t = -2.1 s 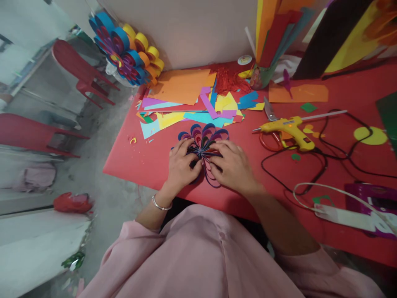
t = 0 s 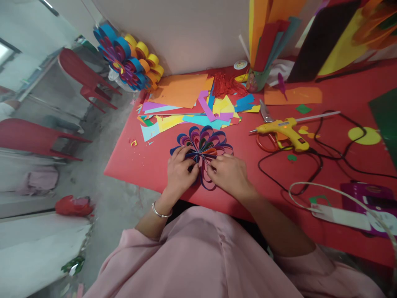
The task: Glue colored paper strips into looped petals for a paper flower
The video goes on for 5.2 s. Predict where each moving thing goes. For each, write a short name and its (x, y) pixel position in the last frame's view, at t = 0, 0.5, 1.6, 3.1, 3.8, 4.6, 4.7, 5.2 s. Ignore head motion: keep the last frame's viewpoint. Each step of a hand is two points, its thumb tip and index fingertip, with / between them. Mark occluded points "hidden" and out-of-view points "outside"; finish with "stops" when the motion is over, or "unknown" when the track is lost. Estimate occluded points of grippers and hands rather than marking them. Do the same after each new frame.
left hand: (196, 163)/(196, 166) (189, 164)/(197, 153) (206, 167)/(202, 162) (200, 163)/(196, 166) (197, 162)/(197, 164) stops

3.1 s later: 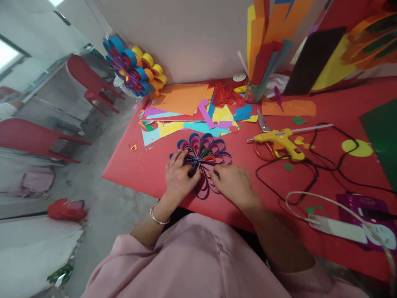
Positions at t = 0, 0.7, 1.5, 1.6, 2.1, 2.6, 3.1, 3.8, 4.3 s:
blue looped paper petal cluster: (202, 180) (200, 180) (200, 179) (200, 179) (198, 178) (187, 171) (200, 157) (217, 138) (231, 110)
yellow hot glue gun: (280, 140) (280, 140) (280, 140) (280, 140) (280, 140) (283, 136) (273, 138) (290, 105) (366, 48)
left hand: (198, 170)/(195, 173) (195, 169)/(196, 171) (196, 169)/(195, 170) (196, 168)/(195, 170) (194, 168)/(195, 171) (186, 157)/(189, 159) unknown
right hand: (212, 171)/(216, 175) (209, 170)/(210, 175) (208, 170)/(209, 174) (209, 170)/(210, 174) (207, 171)/(208, 175) (260, 141)/(262, 139) (269, 144)/(286, 144) (289, 112)/(304, 107) (332, 69)/(389, 50)

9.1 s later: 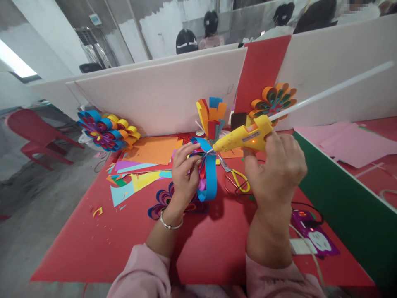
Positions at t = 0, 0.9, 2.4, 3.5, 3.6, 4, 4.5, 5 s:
blue looped paper petal cluster: (207, 170) (206, 169) (203, 170) (207, 171) (207, 171) (208, 174) (193, 185) (189, 194)
yellow hot glue gun: (247, 136) (249, 136) (257, 136) (251, 136) (250, 137) (249, 137) (256, 181) (239, 176)
left hand: (199, 158)/(204, 161) (199, 158)/(203, 161) (196, 157)/(200, 159) (199, 159)/(203, 163) (199, 159)/(204, 163) (200, 161)/(204, 163) (190, 171)/(192, 172) (183, 183)/(185, 186)
right hand: (249, 148)/(258, 130) (253, 147)/(260, 130) (260, 145)/(266, 131) (256, 146)/(261, 131) (255, 146)/(260, 131) (247, 147)/(256, 136) (260, 184)/(265, 187) (245, 175)/(247, 176)

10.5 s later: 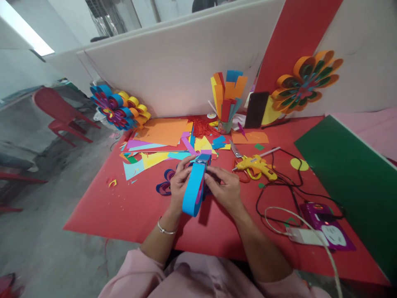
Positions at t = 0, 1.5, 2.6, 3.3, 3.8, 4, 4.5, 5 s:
blue looped paper petal cluster: (195, 185) (198, 184) (201, 185) (214, 183) (209, 186) (207, 189) (206, 190) (203, 190)
left hand: (197, 174)/(201, 169) (197, 173)/(199, 168) (196, 171)/(199, 171) (198, 176)/(200, 177) (195, 173)/(196, 176) stops

